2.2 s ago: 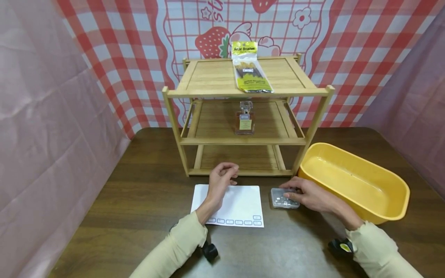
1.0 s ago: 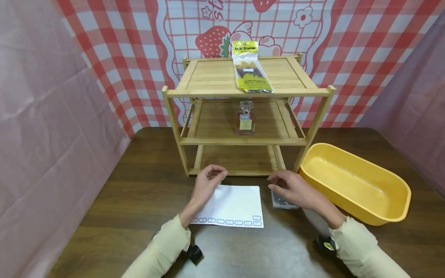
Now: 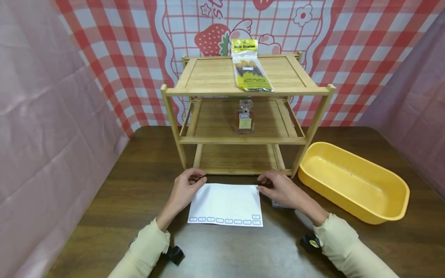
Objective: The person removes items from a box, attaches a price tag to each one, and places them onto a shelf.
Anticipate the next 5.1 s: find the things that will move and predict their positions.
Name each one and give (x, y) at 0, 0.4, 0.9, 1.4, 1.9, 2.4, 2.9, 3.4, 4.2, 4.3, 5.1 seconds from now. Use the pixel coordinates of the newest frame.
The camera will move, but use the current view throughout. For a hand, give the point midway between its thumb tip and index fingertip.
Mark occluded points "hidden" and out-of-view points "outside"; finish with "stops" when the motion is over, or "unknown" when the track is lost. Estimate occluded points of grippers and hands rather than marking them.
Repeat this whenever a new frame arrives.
white label sheet: (226, 204) (226, 204) (226, 204) (226, 204) (226, 205) (226, 204) (226, 203) (227, 198) (228, 193) (228, 191) (235, 182)
blue-bordered price sticker: (256, 217) (256, 217) (256, 217) (256, 217) (256, 217) (256, 218) (256, 216) (257, 210) (258, 206) (259, 205) (260, 199)
left hand: (210, 177) (205, 181) (203, 184) (203, 185) (204, 186) (203, 185) (202, 183) (202, 179) (200, 174) (200, 173) (214, 170)
right hand: (262, 183) (260, 184) (259, 186) (258, 187) (259, 190) (261, 188) (260, 186) (261, 179) (264, 175) (265, 174) (270, 166)

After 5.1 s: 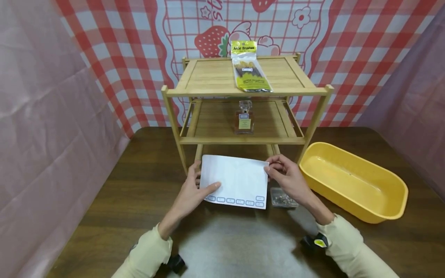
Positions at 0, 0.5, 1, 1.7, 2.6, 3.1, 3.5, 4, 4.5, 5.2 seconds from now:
white label sheet: (234, 181) (235, 182) (231, 179) (227, 175) (228, 179) (229, 180) (230, 179) stops
blue-bordered price sticker: (260, 198) (252, 199) (249, 194) (246, 186) (250, 189) stops
left hand: (214, 170) (230, 179) (231, 183) (228, 178) stops
right hand: (269, 166) (263, 167) (267, 166) (254, 188) (253, 191) (254, 194) (254, 194) (257, 194) stops

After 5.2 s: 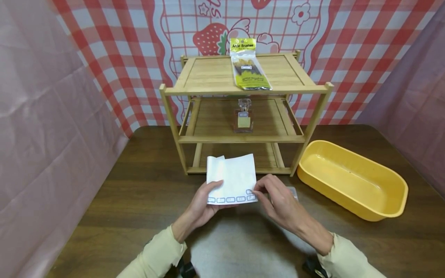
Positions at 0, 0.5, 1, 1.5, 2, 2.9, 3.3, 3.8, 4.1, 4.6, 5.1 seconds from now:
white label sheet: (232, 181) (229, 179) (233, 181) (235, 178) (233, 181) (230, 188) (227, 192) (226, 196) stops
blue-bordered price sticker: (250, 192) (252, 185) (251, 184) (257, 180) (261, 180) (258, 189) (254, 194) (252, 197) (252, 198) (251, 201) (250, 202)
left hand: (228, 178) (227, 177) (229, 179) (215, 173) (207, 176) (203, 183) (201, 187) (200, 190) stops
right hand: (258, 191) (261, 184) (260, 185) (265, 181) (269, 180) (265, 189) (260, 193) (258, 196) (257, 196) (258, 199) (257, 201)

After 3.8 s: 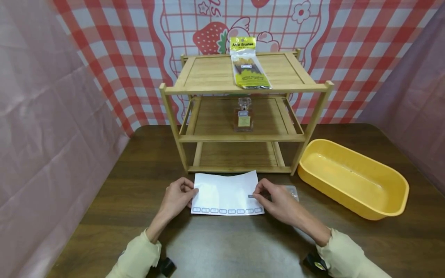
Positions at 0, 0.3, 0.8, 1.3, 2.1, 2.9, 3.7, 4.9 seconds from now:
blue-bordered price sticker: (252, 196) (252, 197) (251, 200) (250, 201) (252, 202) (252, 201) (252, 194) (262, 197)
left hand: (201, 189) (201, 190) (200, 191) (201, 191) (201, 192) (202, 191) (244, 191) (262, 195)
right hand: (258, 195) (258, 195) (258, 198) (258, 200) (258, 201) (259, 200) (260, 193) (269, 195)

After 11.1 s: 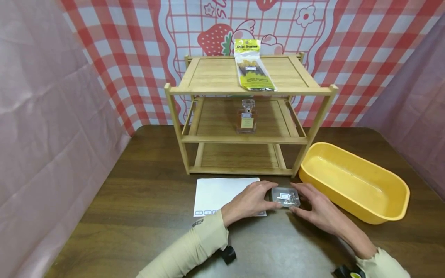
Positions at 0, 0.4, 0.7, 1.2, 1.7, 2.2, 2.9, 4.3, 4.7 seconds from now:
small clear plastic case: (286, 197) (285, 197) (285, 197) (285, 196) (286, 192) (284, 189) (281, 186) (274, 183) (274, 182)
blue-bordered price sticker: (284, 196) (284, 196) (284, 196) (285, 195) (285, 191) (284, 189) (280, 185) (274, 182) (272, 181)
left hand: (283, 194) (282, 194) (282, 194) (282, 192) (280, 186) (262, 176) (222, 165) (181, 140) (182, 134)
right hand: (293, 195) (293, 196) (293, 197) (294, 197) (294, 194) (294, 190) (291, 188) (285, 183) (284, 183)

